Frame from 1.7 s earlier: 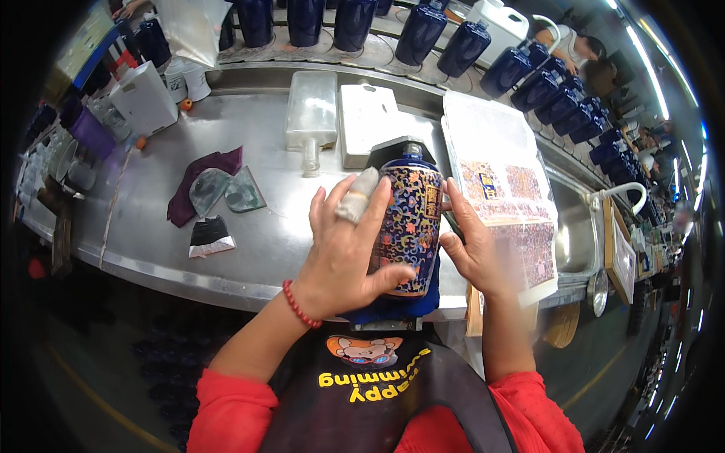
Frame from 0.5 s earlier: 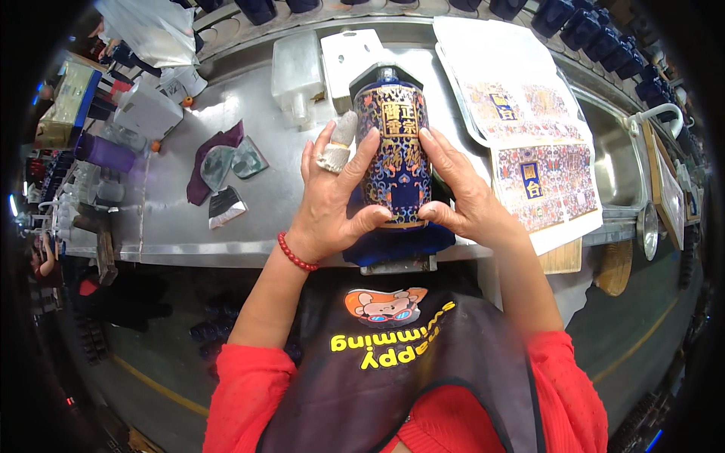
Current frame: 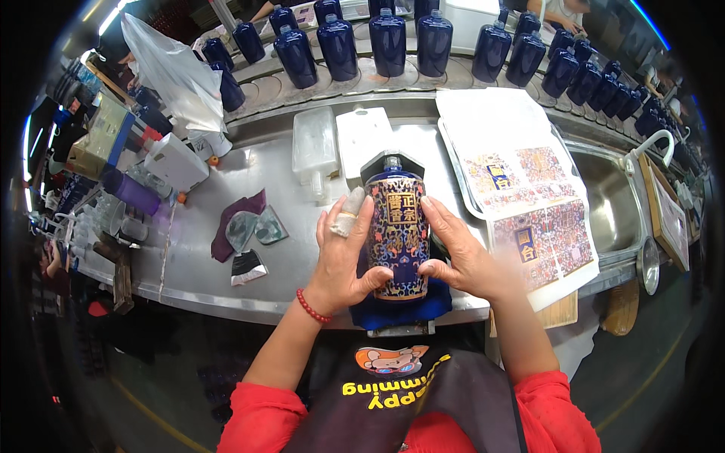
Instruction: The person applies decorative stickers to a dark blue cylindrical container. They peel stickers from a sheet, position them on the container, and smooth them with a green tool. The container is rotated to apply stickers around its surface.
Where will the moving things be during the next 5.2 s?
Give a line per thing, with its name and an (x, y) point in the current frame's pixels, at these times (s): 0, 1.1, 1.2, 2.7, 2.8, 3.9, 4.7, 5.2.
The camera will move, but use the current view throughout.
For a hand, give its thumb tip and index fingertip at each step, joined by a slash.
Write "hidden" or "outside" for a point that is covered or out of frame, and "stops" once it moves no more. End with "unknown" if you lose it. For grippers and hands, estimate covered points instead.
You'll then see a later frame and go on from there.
green plastic scraper: hidden hidden hidden hidden hidden (384, 229) (434, 283) (451, 270)
left hand: (395, 279)/(367, 200) (389, 289)/(370, 191) (390, 289)/(370, 191) (386, 289)/(359, 188) (387, 287)/(359, 187) (391, 307)/(347, 215) (411, 302)/(355, 232) (411, 293)/(363, 232)
right hand: (418, 272)/(424, 201) (422, 285)/(420, 192) (423, 286)/(420, 192) (425, 290)/(430, 185) (425, 290)/(429, 185) (398, 247)/(402, 236) (433, 303)/(427, 292) (449, 274)/(446, 257)

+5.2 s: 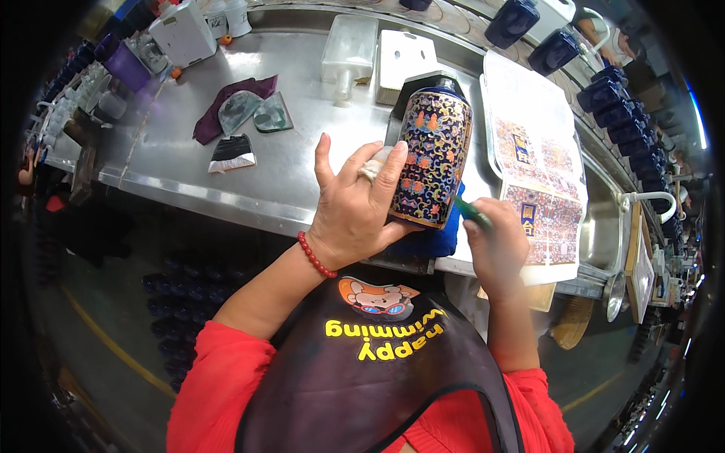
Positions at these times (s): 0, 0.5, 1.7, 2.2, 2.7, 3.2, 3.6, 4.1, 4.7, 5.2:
green plastic scraper: (471, 213) (452, 218) hidden hidden hidden hidden (479, 127) (480, 128) (481, 132) (490, 145)
left hand: (420, 225)/(396, 141) (418, 221)/(398, 144) (414, 194)/(401, 125) (432, 162)/(422, 104) (435, 160)/(426, 102) (436, 161)/(431, 102) (438, 155)/(434, 102) (438, 155)/(434, 100) (440, 153)/(435, 101) (427, 117)/(438, 97)
right hand: (465, 217)/(473, 198) (444, 247)/(423, 217) (454, 183)/(470, 132) (446, 164)/(456, 115) (445, 162)/(452, 111) (443, 151)/(453, 108) (442, 149)/(451, 107) (441, 148)/(449, 104) (447, 152)/(462, 106) (466, 154)/(483, 105)

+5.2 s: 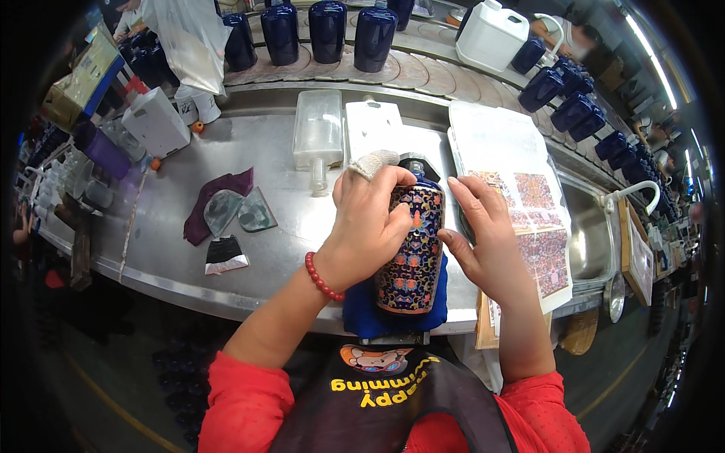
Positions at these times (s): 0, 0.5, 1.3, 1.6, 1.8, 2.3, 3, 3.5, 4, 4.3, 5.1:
green plastic scraper: (464, 221) (469, 225) (476, 172) (467, 167) (464, 167) (462, 162) (453, 160) (456, 157) hidden hidden (459, 179)
left hand: (401, 208)/(408, 183) (395, 201)/(403, 186) (412, 190)/(399, 181) (403, 185)/(393, 177) (402, 187)/(394, 180) (400, 190)/(393, 181) (408, 190)/(396, 176) (398, 179)/(393, 176) (394, 207)/(400, 183) (395, 211)/(402, 184) (409, 242)/(402, 188)
right hand: (442, 233)/(453, 182) (449, 236)/(459, 190) (460, 169)/(457, 155) (453, 175)/(444, 158) (451, 176)/(440, 160) (449, 173)/(435, 157) (438, 169)/(425, 152) (464, 167)/(446, 142) (456, 215)/(425, 190) (456, 217)/(424, 192) (454, 179)/(457, 164)

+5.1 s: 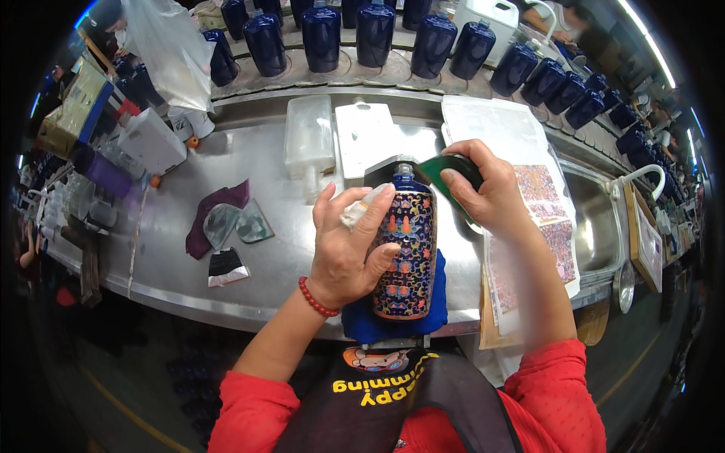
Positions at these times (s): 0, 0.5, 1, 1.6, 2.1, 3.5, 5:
green plastic scraper: (450, 179) (453, 176) (390, 302) hidden hidden (457, 173) (455, 165)
left hand: (400, 248)/(390, 193) (394, 240)/(384, 189) (386, 252)/(378, 202) (405, 289)/(390, 224) (400, 277)/(388, 214) (385, 208)/(393, 184) (413, 207)/(406, 184)
right hand: (444, 180)/(446, 164) (444, 179)/(447, 162) (417, 292)/(405, 282) (447, 247)/(414, 219) (444, 244)/(413, 209) (454, 166)/(444, 147) (442, 167)/(435, 145)

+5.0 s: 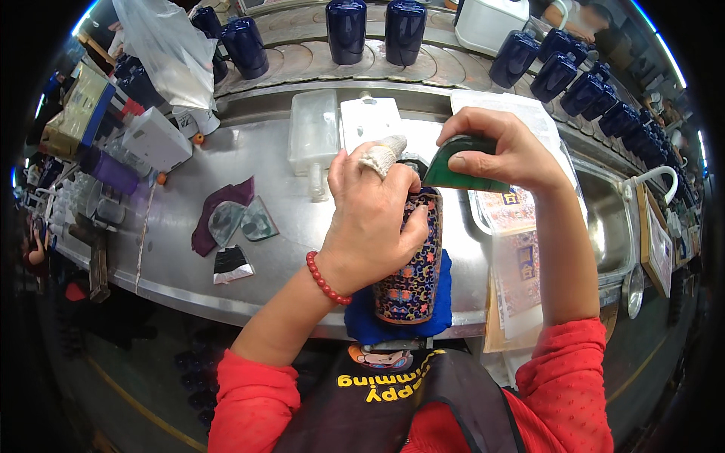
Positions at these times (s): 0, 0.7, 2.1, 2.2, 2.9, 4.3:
green plastic scraper: (462, 165) (485, 194) (458, 189) (457, 189) (456, 201) (459, 205)
left hand: (418, 208)/(411, 184) (441, 235)/(438, 216) (394, 244)/(403, 209) (388, 241)/(395, 206) (391, 245)/(405, 224) (399, 249)/(414, 220)
right hand: (448, 168)/(442, 144) (482, 182)/(478, 161) (446, 188)/(441, 169) (445, 190)/(441, 171) (447, 203)/(443, 184) (449, 200)/(447, 182)

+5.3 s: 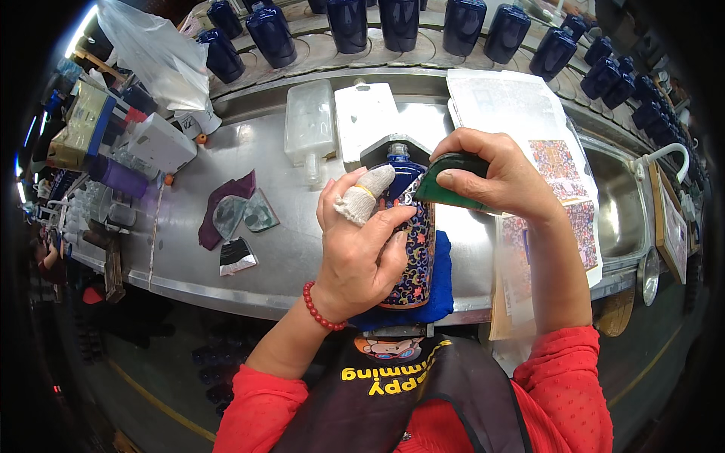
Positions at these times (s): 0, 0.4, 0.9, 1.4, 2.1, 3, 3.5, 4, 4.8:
green plastic scraper: (452, 183) (447, 181) (455, 180) (461, 182) (469, 178) (456, 181) (452, 178) (465, 173) hidden
left hand: (390, 237)/(406, 207) (388, 233)/(395, 204) (390, 236)/(404, 207) (397, 241)/(410, 207) (381, 237)/(397, 211) (368, 230)/(377, 199) (385, 244)/(390, 212) (416, 241)/(406, 188) (401, 230)/(378, 174)
right hand: (440, 180)/(438, 162) (438, 183)/(433, 164) (445, 184)/(440, 164) (451, 183)/(446, 163) (461, 163)/(459, 149) (443, 167)/(436, 159) (440, 165)/(433, 157) (460, 159)/(459, 147) (429, 221)/(420, 174)

